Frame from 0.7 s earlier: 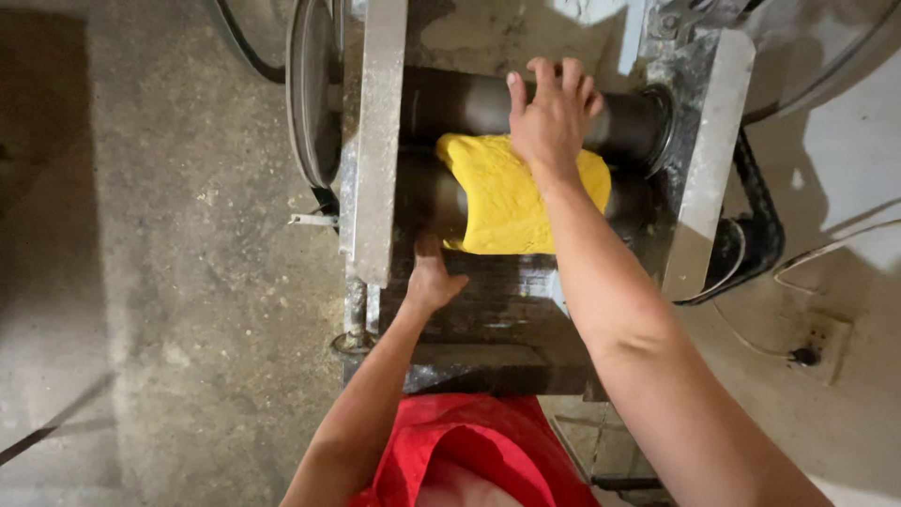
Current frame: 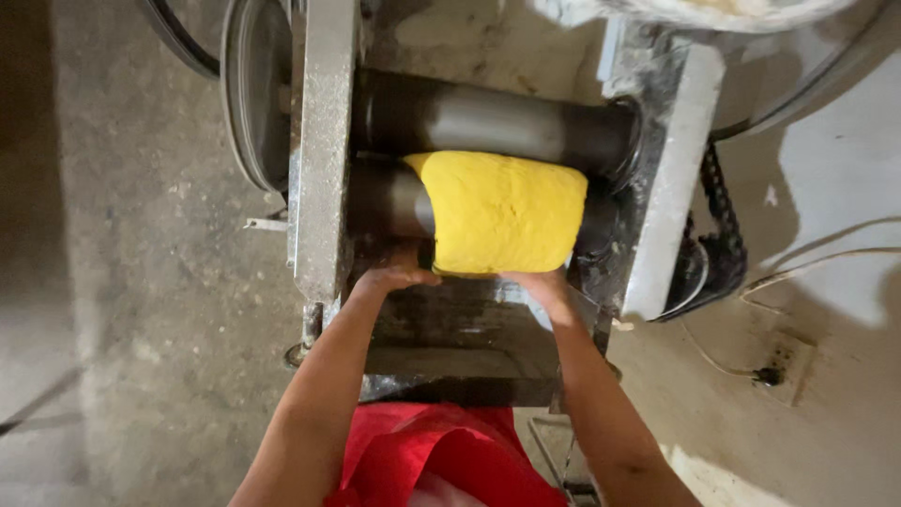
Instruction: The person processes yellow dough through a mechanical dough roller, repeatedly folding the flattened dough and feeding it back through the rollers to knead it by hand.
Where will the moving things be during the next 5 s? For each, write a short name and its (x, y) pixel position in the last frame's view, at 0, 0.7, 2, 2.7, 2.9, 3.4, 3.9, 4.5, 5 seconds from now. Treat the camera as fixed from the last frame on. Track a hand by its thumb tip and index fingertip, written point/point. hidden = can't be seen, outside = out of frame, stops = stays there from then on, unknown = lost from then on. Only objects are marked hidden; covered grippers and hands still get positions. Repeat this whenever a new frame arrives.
yellow dough: (503, 213) (482, 239) (484, 185) (470, 103) (487, 107) (458, 239) (419, 320) (425, 271) (430, 263)
left hand: (441, 279)/(421, 236) (449, 306)/(438, 270) (402, 184)/(429, 174) (389, 165)/(412, 156) (392, 159)/(414, 147) (426, 292)/(430, 275) (385, 417)/(386, 401) (415, 403)/(422, 349) (374, 188)/(361, 179)
right hand: (512, 276)/(507, 245) (488, 281)/(502, 249) (465, 75)/(475, 84) (449, 163)/(482, 106) (443, 309)/(465, 265) (505, 300)/(484, 295) (466, 422)/(460, 404) (445, 361)/(441, 358) (481, 235)/(491, 225)

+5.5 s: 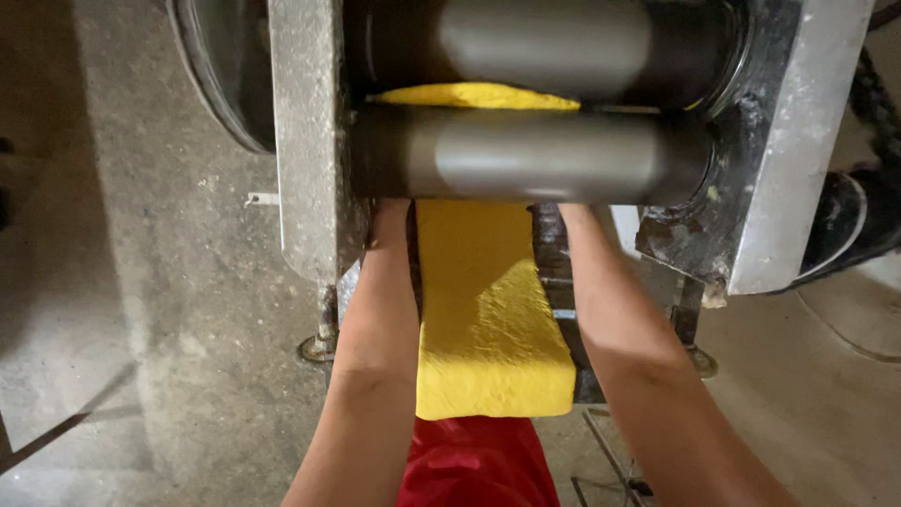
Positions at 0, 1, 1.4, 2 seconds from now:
yellow dough: (486, 289) (474, 343) (480, 352) (504, 324)
small metal adjustment handwheel: (697, 362) (653, 354) (661, 400) (661, 400)
left hand: (413, 139)/(407, 142) (425, 425)/(422, 401) (436, 380)/(429, 364) (444, 308)/(467, 298)
right hand: (541, 132)/(552, 126) (672, 309)/(641, 280) (563, 405)/(549, 396) (586, 307)/(573, 304)

